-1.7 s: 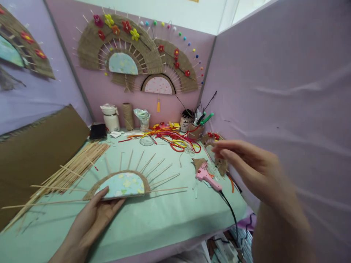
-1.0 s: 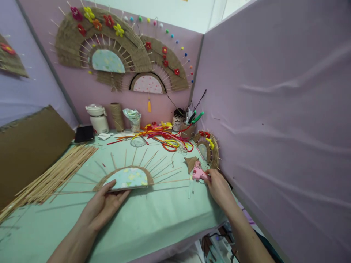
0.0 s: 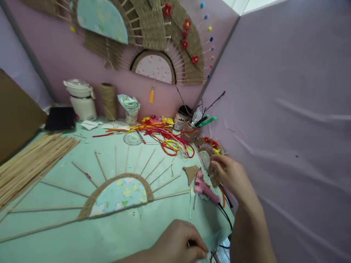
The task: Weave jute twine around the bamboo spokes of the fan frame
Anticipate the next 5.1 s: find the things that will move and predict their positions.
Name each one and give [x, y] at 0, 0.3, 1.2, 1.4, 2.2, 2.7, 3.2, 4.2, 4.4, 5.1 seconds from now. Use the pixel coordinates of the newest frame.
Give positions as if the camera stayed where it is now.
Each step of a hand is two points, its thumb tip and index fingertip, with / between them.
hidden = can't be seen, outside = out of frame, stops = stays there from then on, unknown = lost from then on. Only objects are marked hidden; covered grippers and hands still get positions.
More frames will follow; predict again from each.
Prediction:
clear plastic ruler: hidden hidden [179, 154] [180, 152] [169, 144] [134, 155] [114, 156] [108, 159] [112, 160] [120, 173]
left hand: [203, 256]/[208, 256] [199, 236]/[201, 245] unknown
right hand: [213, 162]/[209, 160] [208, 164]/[205, 165] [181, 160]/[186, 164] [184, 157]/[186, 161] [182, 140]/[186, 143] [148, 153]/[149, 157] [152, 160]/[152, 164] [161, 154]/[158, 167] [161, 153]/[160, 163] [173, 140]/[174, 145]

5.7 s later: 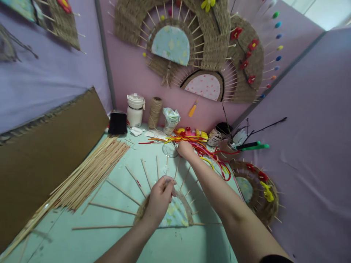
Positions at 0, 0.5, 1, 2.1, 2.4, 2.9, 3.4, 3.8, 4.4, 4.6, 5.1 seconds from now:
semicircular fan frame with bamboo spokes: [171, 210] [171, 210] [171, 210] [161, 220] [161, 219] [165, 219] stops
clear plastic ruler: [175, 188] [175, 192] [162, 177] [161, 176] stops
red pen: [176, 146] [195, 144] [206, 180] [177, 194] stops
left hand: [174, 181]/[175, 184] [176, 183]/[177, 186] [159, 166]/[158, 170] [162, 175]/[157, 161] [160, 174]/[156, 161] [161, 175]/[158, 162] [162, 175]/[160, 162] [163, 176]/[160, 163] [163, 175]/[163, 169] [162, 175]/[162, 168] [160, 175]/[158, 165]
right hand: [180, 148]/[179, 146] [198, 147]/[193, 142] [200, 177]/[201, 171] [171, 211]/[171, 204] [173, 207]/[172, 204] stops

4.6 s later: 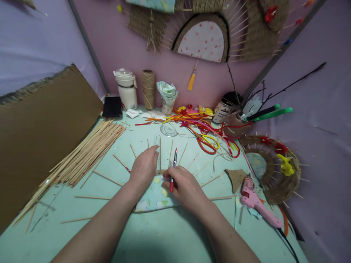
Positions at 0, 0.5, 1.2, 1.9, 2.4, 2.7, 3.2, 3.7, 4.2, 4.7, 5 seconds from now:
red pen: [173, 170] [173, 170] [180, 167] [182, 151] [181, 156] [181, 156] [178, 157] stops
right hand: [166, 183]/[165, 180] [166, 183]/[164, 180] [169, 173]/[170, 177] [176, 148]/[172, 147] [176, 154]/[174, 155] [177, 154]/[175, 156] [176, 154]/[172, 160] stops

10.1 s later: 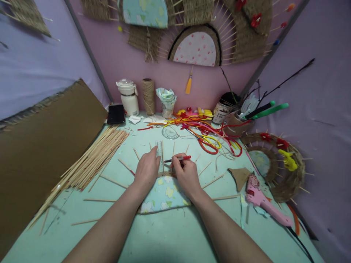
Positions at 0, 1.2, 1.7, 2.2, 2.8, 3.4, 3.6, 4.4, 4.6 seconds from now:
clear plastic ruler: [160, 156] [151, 154] [155, 155] stops
red pen: [177, 159] [171, 165] [172, 165] [172, 165] [171, 165] [179, 151] [183, 153] [175, 159] [175, 159]
left hand: [158, 156]/[156, 146] [149, 152]/[147, 143] [154, 154]/[152, 146] stops
right hand: [175, 157]/[171, 164] [154, 189]/[162, 161] [155, 192]/[164, 163] [154, 190]/[164, 164] [154, 190]/[164, 165] [174, 149]/[169, 145] [180, 150]/[173, 151] [173, 155]/[172, 160] [173, 155]/[171, 161]

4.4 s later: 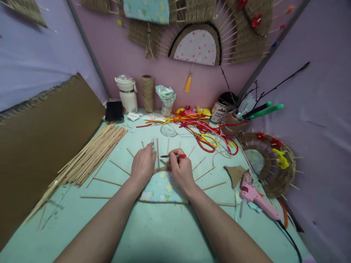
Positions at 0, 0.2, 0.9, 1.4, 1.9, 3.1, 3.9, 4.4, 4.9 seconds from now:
clear plastic ruler: [155, 152] [155, 152] [155, 152] [155, 152] [155, 152] [155, 152] [155, 151] [146, 152] [150, 150]
red pen: [173, 156] [173, 156] [172, 156] [172, 157] [173, 156] [173, 157] [174, 155] [162, 163] [167, 157]
right hand: [172, 152]/[170, 158] [172, 153]/[169, 158] [171, 153]/[169, 159] [171, 153]/[169, 159] [171, 153]/[169, 160] [171, 153]/[169, 160] [166, 159]/[164, 157] [148, 200]/[155, 173] [149, 189]/[160, 169]

